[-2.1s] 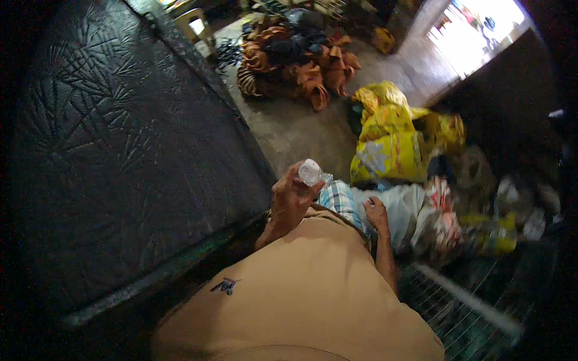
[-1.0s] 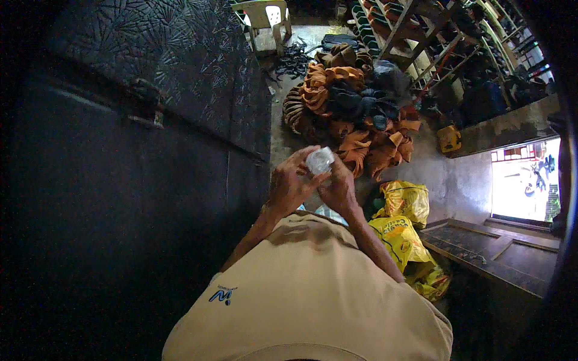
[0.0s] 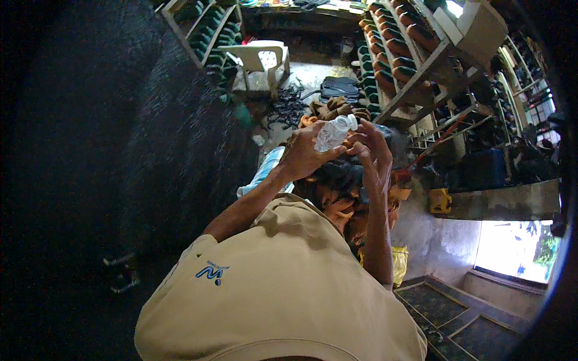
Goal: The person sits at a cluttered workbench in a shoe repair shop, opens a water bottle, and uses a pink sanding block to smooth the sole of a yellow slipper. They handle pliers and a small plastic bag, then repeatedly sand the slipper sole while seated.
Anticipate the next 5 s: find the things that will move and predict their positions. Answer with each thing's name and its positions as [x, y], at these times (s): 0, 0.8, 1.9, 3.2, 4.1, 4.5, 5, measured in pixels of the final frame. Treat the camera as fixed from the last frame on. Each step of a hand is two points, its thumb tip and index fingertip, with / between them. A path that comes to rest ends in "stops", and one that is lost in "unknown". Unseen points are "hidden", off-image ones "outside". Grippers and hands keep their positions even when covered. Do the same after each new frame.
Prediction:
small clear plastic bottle with white cap: [335, 133] [319, 5] outside outside outside outside outside
white plastic chair: [259, 66] [259, 66] [259, 66] hidden [270, 25] [272, 19] [280, 7]
left hand: [341, 150]/[334, 126] [327, 26]/[323, 18] outside outside [258, 39]/[251, 41] [269, 41]/[263, 44] [270, 36]/[265, 39]
right hand: [356, 142]/[363, 119] [333, 7]/[332, 6] outside outside [342, 1]/outside [344, 1]/outside outside

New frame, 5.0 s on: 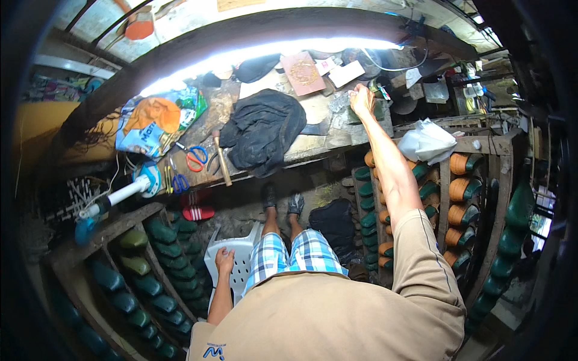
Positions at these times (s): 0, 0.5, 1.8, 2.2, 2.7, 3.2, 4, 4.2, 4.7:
small clear plastic bottle with white cap: [340, 101] [365, 92] [360, 86] [377, 84] stops
black cloth: [264, 130] [264, 130] [264, 130] [264, 130] [261, 126] [258, 136] [268, 120] [266, 109] [282, 118]
left hand: [233, 251]/[225, 248] [235, 245]/[229, 241] [259, 224]/[252, 218] [265, 198]/[251, 185] [270, 163]/[261, 157] [253, 145]/[242, 142] [256, 104]/[258, 103] [272, 87]/[275, 85] [319, 119]/[324, 113]
right hand: [350, 90]/[356, 90] [374, 83]/[377, 90] [375, 70]/[376, 66] [306, 134]/[304, 122] [285, 163]/[281, 154] [333, 255]/[333, 253] [302, 287]/[302, 281] [275, 285]/[274, 278] [246, 285]/[254, 277]

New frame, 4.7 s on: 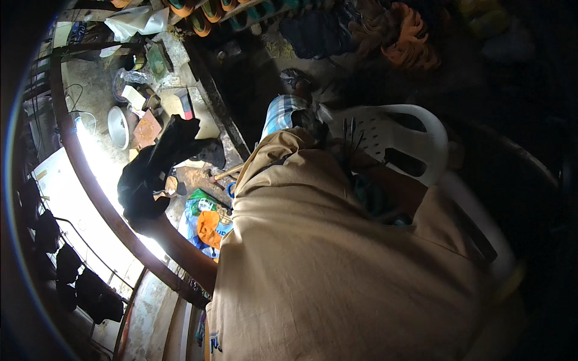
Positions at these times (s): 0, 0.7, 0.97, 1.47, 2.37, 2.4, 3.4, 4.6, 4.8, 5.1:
black cloth: [161, 170] [190, 150] [196, 143] [193, 129] [239, 84] [245, 80] [272, 64] [244, 83] [234, 104] [224, 117]
white plastic chair: [388, 144] [388, 144] [388, 144] [388, 144] [388, 144] [388, 144] [343, 143] hidden hidden hidden
left hand: [135, 174]/[134, 166] [157, 169]/[160, 155] [170, 156]/[170, 143] [166, 124]/[162, 119] [263, 172]/[262, 174] [279, 171]/[279, 175] [333, 124]/[329, 127] [294, 160]/[293, 162] [250, 130]/[236, 144] [210, 169]/[200, 164]
right hand: [344, 158]/[337, 148] [362, 153]/[359, 162] [392, 225]/[395, 221] [385, 116]/[393, 104] [224, 68]/[222, 79] [234, 69]/[234, 79] [277, 72]/[278, 73] [229, 100]/[238, 95] [224, 120]/[224, 112] [238, 101]/[225, 101]

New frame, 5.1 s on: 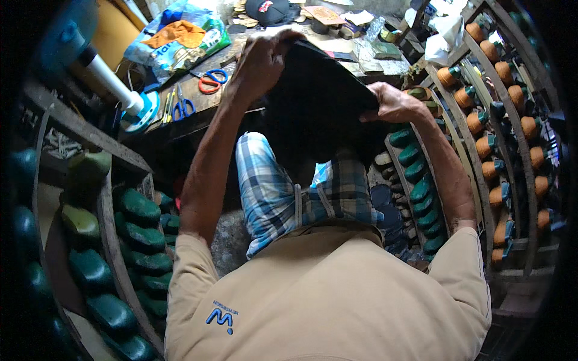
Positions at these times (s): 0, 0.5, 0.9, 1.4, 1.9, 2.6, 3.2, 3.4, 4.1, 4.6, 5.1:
small clear plastic bottle with white cap: [375, 27] [375, 27] [375, 27] [375, 27] [375, 27] [375, 27] [377, 28] [377, 29] [334, 47] [314, 61] [338, 54]
black cloth: [316, 104] [313, 51] [300, 169] [310, 163] [329, 67] [313, 168] stops
flat knife with pink and black handle: [340, 55] [340, 55] [340, 55] [340, 55] [340, 55] [340, 55] [340, 55] [340, 55] [340, 55] [326, 58] [403, 76]
left hand: [283, 47]/[296, 37] [241, 20]/[242, 4] [261, 229]/[258, 221] [266, 208]/[260, 193] [209, 94]/[199, 90] [328, 177]/[320, 153] [317, 166]/[309, 153] [317, 164]/[310, 152] [343, 62]/[327, 54] [321, 79]/[307, 67] [337, 70]/[324, 54]
right hand: [359, 119]/[353, 105] [409, 59]/[410, 54] [395, 193]/[390, 175] [377, 142]/[371, 137] [450, 84]/[448, 74] [360, 64]/[361, 60] [368, 33]/[373, 40] [367, 32]/[372, 38] [331, 76]/[338, 58] [330, 58]/[326, 52] [400, 77]/[403, 70]

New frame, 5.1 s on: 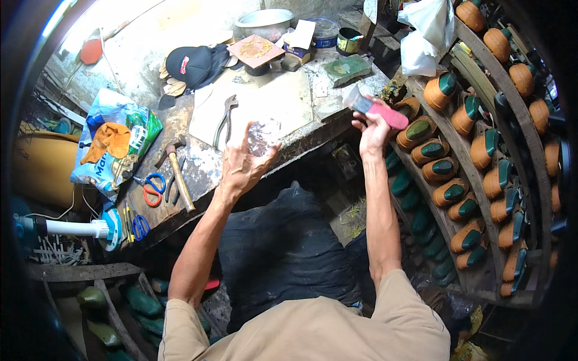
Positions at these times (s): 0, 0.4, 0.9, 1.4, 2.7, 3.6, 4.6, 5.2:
small clear plastic bottle with white cap: [261, 139] [292, 114] [297, 94] [302, 93] [247, 154] [281, 169] [295, 200] [304, 203]
flat knife with pink and black handle: [376, 109] [356, 127] [355, 122] [347, 122] [294, 127] [308, 140] [315, 190] [316, 191]
left hand: [276, 146]/[256, 124] [299, 131]/[296, 104] [302, 113]/[311, 92] [300, 105]/[301, 94] [280, 152]/[262, 120] [307, 174]/[290, 148] [314, 205]/[308, 176] [329, 208]/[321, 181]
right hand: [372, 112]/[374, 99] [354, 119]/[353, 116] [356, 114]/[353, 113] [347, 115]/[342, 115] [302, 131]/[296, 112] [299, 151]/[299, 147] [326, 191]/[319, 176] [335, 198]/[326, 176]

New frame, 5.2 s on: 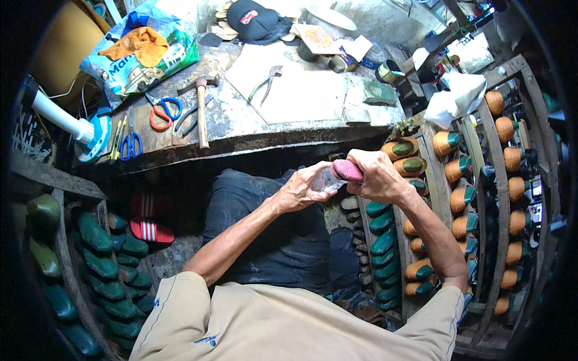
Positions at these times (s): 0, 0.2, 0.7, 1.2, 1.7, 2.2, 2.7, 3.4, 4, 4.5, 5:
small clear plastic bottle with white cap: [326, 180] [321, 167] [196, 158] [162, 177] [179, 157] [239, 111] [248, 121] [254, 123] stops
flat knife with pink and black handle: [347, 171] [355, 126] [342, 107] [332, 93] stops
wooden-handled hammer: [202, 112] [202, 112] [202, 112] [185, 92] [172, 103] stops
dark-handled cutting pliers: [190, 118] [190, 118] [190, 118] [190, 118] [218, 110] [283, 142] [265, 155] [280, 156] [277, 150] [265, 152] [275, 151]
left hand: [336, 194]/[335, 169] [330, 181]/[324, 156] [216, 158]/[196, 148] [179, 174]/[161, 166] [196, 156]/[175, 143] [250, 119]/[243, 96] [257, 128]/[257, 104] [258, 133]/[261, 110] [259, 131]/[261, 107] stops
right hand: [349, 185]/[350, 165] [346, 140]/[351, 132] [307, 85]/[310, 73] [181, 102]/[194, 90] [214, 118]/[224, 107] [300, 137]/[287, 157] [282, 138]/[269, 163] [291, 140]/[288, 164] [285, 143]/[290, 168] [281, 138]/[276, 166] [289, 132]/[284, 161]

